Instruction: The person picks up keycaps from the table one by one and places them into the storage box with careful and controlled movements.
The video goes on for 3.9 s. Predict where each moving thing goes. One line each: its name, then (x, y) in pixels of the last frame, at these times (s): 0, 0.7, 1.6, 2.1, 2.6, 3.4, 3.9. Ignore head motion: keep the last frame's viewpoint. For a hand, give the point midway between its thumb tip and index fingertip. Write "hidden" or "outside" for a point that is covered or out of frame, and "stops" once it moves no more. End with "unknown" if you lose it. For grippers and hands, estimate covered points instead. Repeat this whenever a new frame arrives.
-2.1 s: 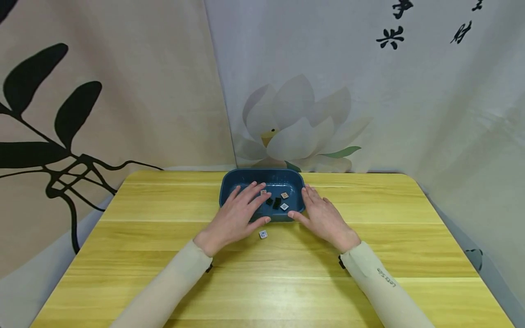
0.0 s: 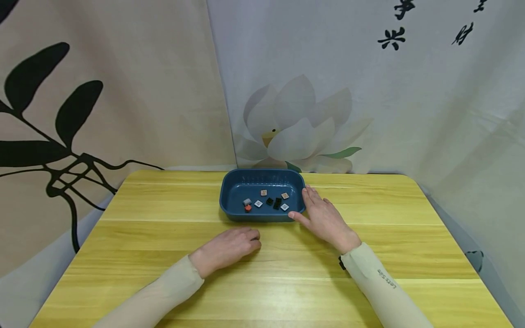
left hand: (249, 246) (247, 241) (241, 217) (250, 200) (256, 190) (253, 193) unknown

